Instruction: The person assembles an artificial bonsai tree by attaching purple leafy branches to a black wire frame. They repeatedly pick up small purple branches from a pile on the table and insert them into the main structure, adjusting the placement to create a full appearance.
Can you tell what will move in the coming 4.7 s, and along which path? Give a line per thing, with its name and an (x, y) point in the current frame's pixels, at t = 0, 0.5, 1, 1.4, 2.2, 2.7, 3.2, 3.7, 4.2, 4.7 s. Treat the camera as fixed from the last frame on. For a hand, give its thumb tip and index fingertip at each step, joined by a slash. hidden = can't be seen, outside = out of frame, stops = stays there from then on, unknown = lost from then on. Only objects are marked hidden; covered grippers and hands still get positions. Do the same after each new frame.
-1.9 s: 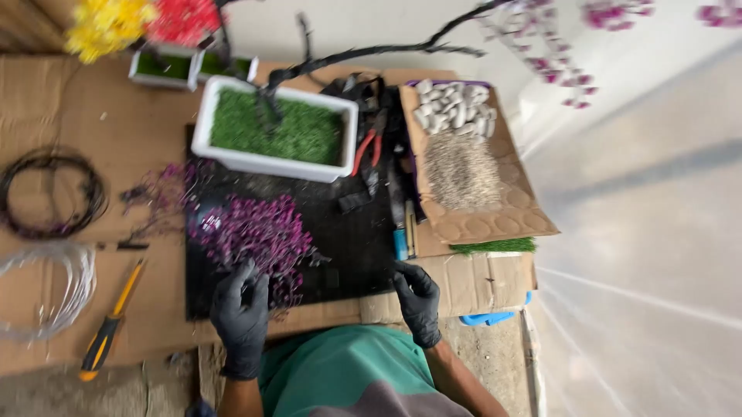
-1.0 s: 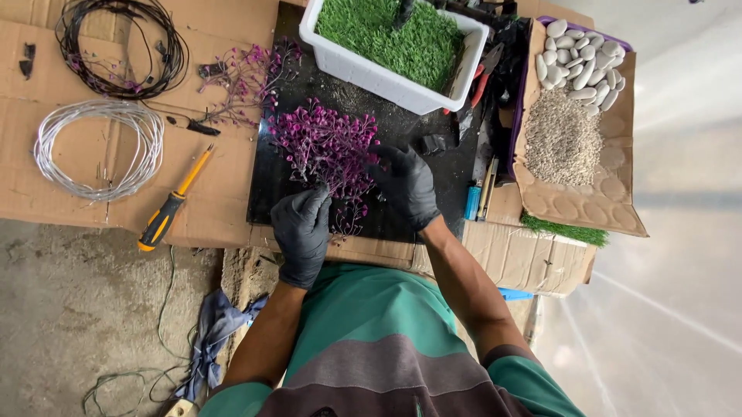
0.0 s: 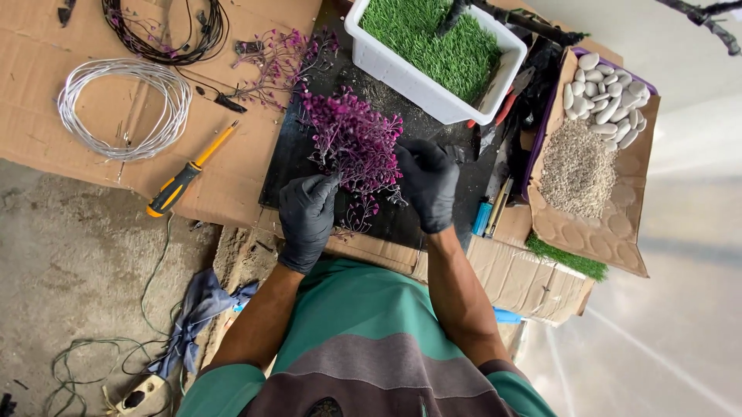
purple leafy sprig: hidden (408, 169) (412, 187) (429, 191) (493, 175) (459, 150) (426, 157) (428, 155) outside outside
black wire bonsai tree frame: (454, 14) (454, 14) (454, 14) (454, 14) (454, 14) (454, 14) outside outside outside outside
left hand: (335, 183)/(338, 174) (345, 193)/(339, 175) (419, 208)/(416, 198) (438, 220)/(436, 210) (501, 229)/(496, 221) (472, 191)/(469, 189) (433, 206)/(434, 200) (435, 199)/(436, 195) (669, 99)/(667, 99) outside
right hand: (395, 149)/(397, 143) (417, 184)/(419, 188) (415, 209)/(420, 210) (432, 217)/(440, 218) (488, 224)/(494, 228) (641, 138)/(661, 135) outside outside (726, 1)/outside (718, 3)/outside

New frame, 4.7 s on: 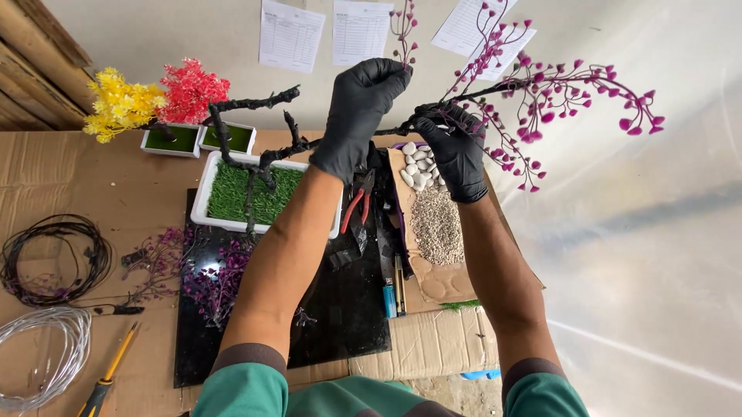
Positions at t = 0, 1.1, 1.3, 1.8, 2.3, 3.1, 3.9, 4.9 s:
purple leafy sprig: (405, 32) (441, 52) (442, 57) (432, 52) (440, 47) (442, 60) (455, 72) (444, 68)
black wire bonsai tree frame: (299, 146) (306, 152) (309, 153) (310, 156) (315, 160) (310, 169) (310, 167) (302, 163)
left hand: (409, 77)/(409, 67) (425, 101)/(423, 98) (424, 107)/(424, 101) (420, 104)/(422, 102) (432, 99)/(434, 99) (425, 112)/(426, 107) (425, 117)/(427, 110) (424, 120)/(426, 115)
right hand: (416, 119)/(420, 112) (414, 122)/(430, 116) (415, 121)/(433, 116) (419, 126)/(436, 119) (422, 128)/(439, 124) (422, 130)/(439, 122) (425, 131)/(441, 125) (424, 129)/(433, 127)

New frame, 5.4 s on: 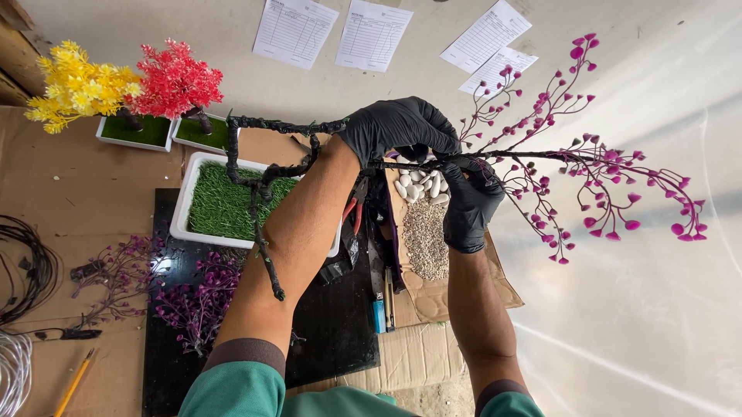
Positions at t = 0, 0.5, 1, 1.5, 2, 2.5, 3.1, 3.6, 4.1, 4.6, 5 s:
purple leafy sprig: (488, 105) (491, 112) (483, 103) (481, 83) (471, 81) (466, 84) (463, 88) (463, 87) (469, 89) (478, 95) (489, 105)
left hand: (456, 151)/(455, 145) (456, 155)/(458, 149) (454, 150)/(457, 143) (455, 133)/(457, 129) (454, 136)/(455, 129) (452, 139)/(452, 131) (452, 145)/(450, 135) (452, 144)/(451, 135) (456, 146)/(454, 138) (449, 143)/(450, 138) (451, 146)/(457, 141)

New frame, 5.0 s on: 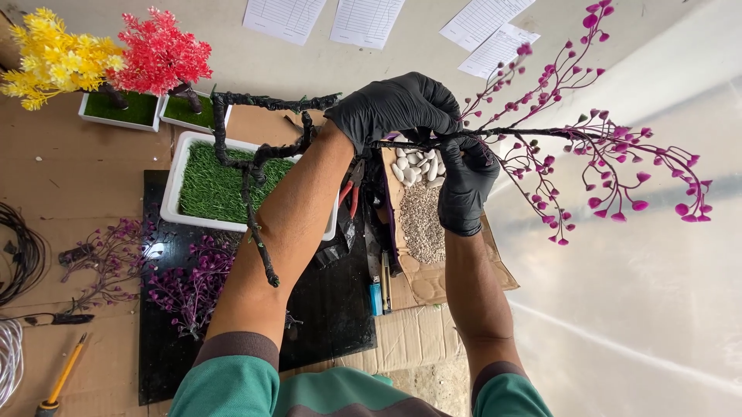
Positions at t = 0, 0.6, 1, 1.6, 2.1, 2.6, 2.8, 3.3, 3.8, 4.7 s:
purple leafy sprig: (494, 85) (496, 93) (493, 88) (488, 86) (488, 88) (489, 110) (486, 104) (486, 111) (488, 108) hidden
black wire bonsai tree frame: (298, 148) (300, 148) (299, 149) (298, 150) (297, 151) (298, 151) (298, 153) (303, 155) (310, 157) (252, 206)
left hand: (454, 127)/(460, 123) (453, 131)/(456, 126) (451, 132)/(455, 124) (448, 135)/(448, 125) (445, 136)/(449, 130) (450, 129)/(451, 129) (447, 130)/(450, 131) (448, 136)/(448, 137) (459, 134)/(446, 132) unknown
right hand: (446, 140)/(449, 140) (438, 126)/(442, 128) (435, 128)/(443, 127) (435, 132)/(441, 134) (444, 142)/(448, 143) (447, 142)/(462, 150) (447, 143)/(463, 149) (451, 150)/(466, 150) (476, 194)/(486, 196) (476, 349)/(479, 347)

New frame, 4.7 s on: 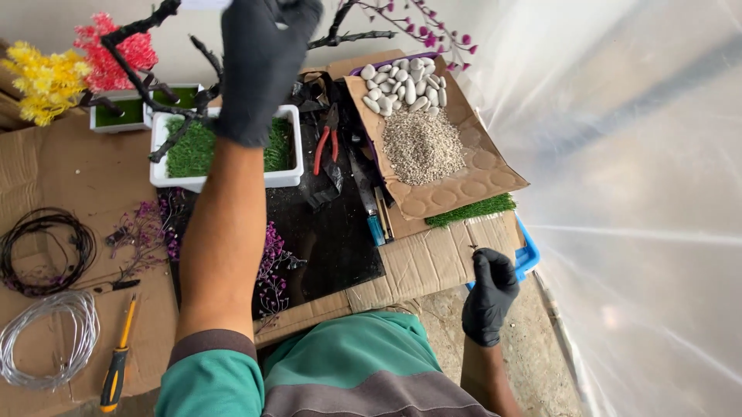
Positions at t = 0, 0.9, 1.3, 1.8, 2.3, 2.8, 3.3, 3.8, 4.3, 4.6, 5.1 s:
purple leafy sprig: hidden hidden hidden hidden (264, 232) (284, 239) (278, 253) (275, 257) (279, 268) (292, 241) (301, 223)
purple leafy sprig: hidden hidden hidden hidden hidden (259, 241) (245, 258) (253, 258) (268, 262) (276, 258) (287, 274)
right hand: (480, 258)/(481, 255) (297, 263)/(297, 247) (303, 253)/(306, 247) (259, 255)/(254, 242) (286, 223)/(286, 230) (290, 219)/(288, 219) (282, 231)/(280, 230) (276, 241)/(277, 235) (279, 247)/(282, 242) (302, 225)/(303, 225) (325, 212)/(327, 214)

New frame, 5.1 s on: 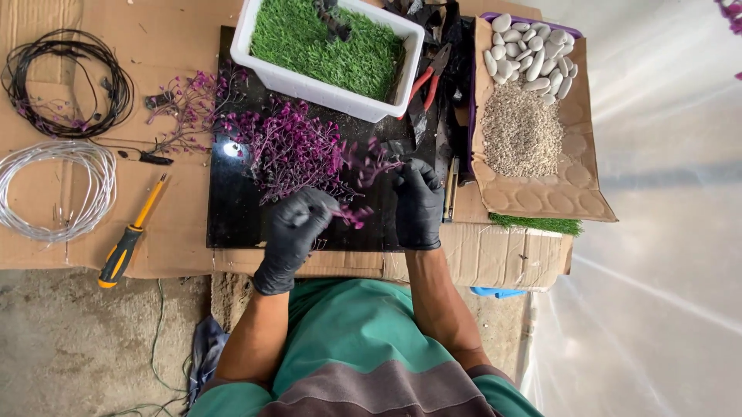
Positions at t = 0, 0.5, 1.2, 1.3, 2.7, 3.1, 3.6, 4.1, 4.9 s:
purple leafy sprig: (373, 163) (375, 160) (366, 143) (376, 145) (621, 9) outside outside outside (583, 12)
black wire bonsai tree frame: (333, 19) (333, 19) (333, 19) (333, 19) outside outside stops
left hand: (334, 204)/(333, 202) (304, 163)/(285, 139) (382, 180)/(378, 169) (385, 178)/(383, 171) outside outside outside outside outside
right hand: (404, 162)/(406, 165) (410, 171)/(413, 168) (370, 182)/(359, 191) (374, 180)/(366, 179) outside outside outside outside outside

